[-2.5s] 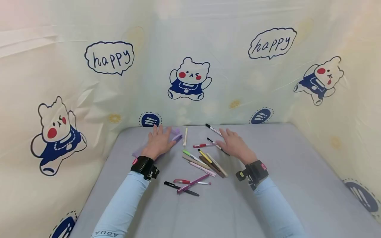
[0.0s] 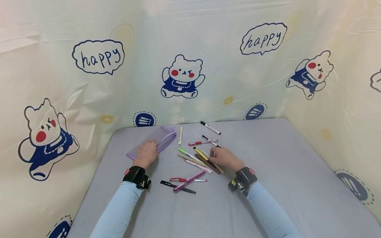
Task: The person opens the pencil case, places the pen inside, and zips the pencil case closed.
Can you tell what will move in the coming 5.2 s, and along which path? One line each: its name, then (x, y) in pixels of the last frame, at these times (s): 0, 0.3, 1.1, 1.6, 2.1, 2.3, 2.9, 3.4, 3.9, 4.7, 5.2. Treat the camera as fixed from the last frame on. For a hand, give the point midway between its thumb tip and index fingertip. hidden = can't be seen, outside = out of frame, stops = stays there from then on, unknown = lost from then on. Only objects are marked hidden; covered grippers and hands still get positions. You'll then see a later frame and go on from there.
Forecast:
purple mesh pencil case: (155, 140) (156, 140) (158, 143) (161, 152) (161, 155) stops
cream pen: (212, 161) (212, 161) (211, 159) (213, 159) (214, 160) (214, 160) (212, 156) (203, 152) (188, 149) (173, 149) (168, 151)
left hand: (149, 149) (149, 150) (149, 149) (153, 151) stops
right hand: (204, 158) (204, 159) (205, 160) (206, 160) (206, 159) (206, 158) (205, 154) (195, 149) (181, 147) (166, 146) (162, 149)

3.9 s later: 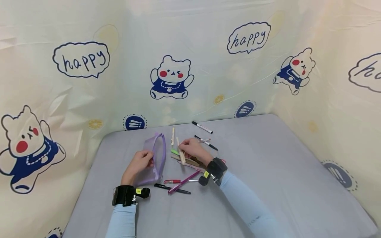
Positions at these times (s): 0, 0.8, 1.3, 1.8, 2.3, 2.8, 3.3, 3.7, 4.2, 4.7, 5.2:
cream pen: (180, 150) (165, 151) (159, 153) hidden hidden hidden hidden hidden hidden hidden hidden
red gel pen: (203, 140) (203, 140) (203, 140) (203, 140) (203, 140) (203, 140) (203, 140) (203, 140) (203, 140) (180, 154) (181, 151)
right hand: (173, 149) (158, 148) (153, 151) (153, 150) (156, 148) (161, 146) (169, 144) (177, 139) (183, 141) stops

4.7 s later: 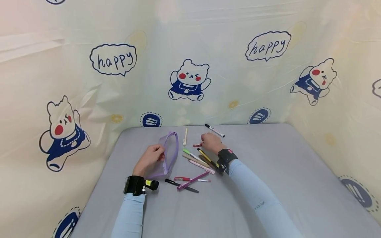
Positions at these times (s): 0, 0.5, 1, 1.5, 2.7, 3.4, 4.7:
red gel pen: (199, 145) (199, 144) (202, 143) (201, 141) (187, 144) (176, 148) (172, 156)
right hand: (198, 144) (197, 144) (198, 144) (197, 144) (181, 142) (170, 144) (171, 148)

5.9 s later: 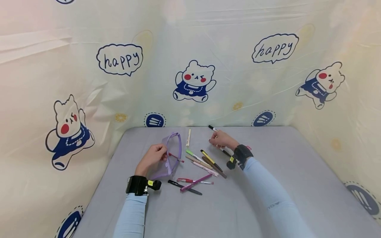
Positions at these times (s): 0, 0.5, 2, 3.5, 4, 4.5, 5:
black and white pen: (221, 149) (219, 147) (216, 143) (188, 146) (184, 148) (178, 151) (172, 159)
right hand: (205, 143) (212, 146) (210, 143) (183, 145) (178, 147) (173, 150) (169, 152)

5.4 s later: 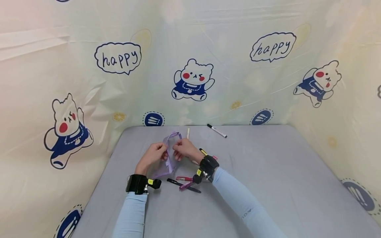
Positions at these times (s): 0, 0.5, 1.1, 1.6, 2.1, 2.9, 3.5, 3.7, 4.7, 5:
right hand: (168, 149) (176, 144) (185, 139) (196, 135) (202, 132) (211, 125) (213, 131) (213, 132) (215, 135) (215, 136)

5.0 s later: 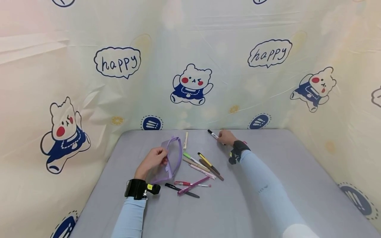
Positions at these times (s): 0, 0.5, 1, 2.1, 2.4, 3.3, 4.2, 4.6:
white marker with black cap: (216, 137) (213, 138) (207, 138) (194, 145) (189, 147) (178, 152) (168, 153) (168, 153)
right hand: (213, 140) (210, 141) (202, 141) (188, 149) (183, 151) (172, 156) (173, 153) (176, 150)

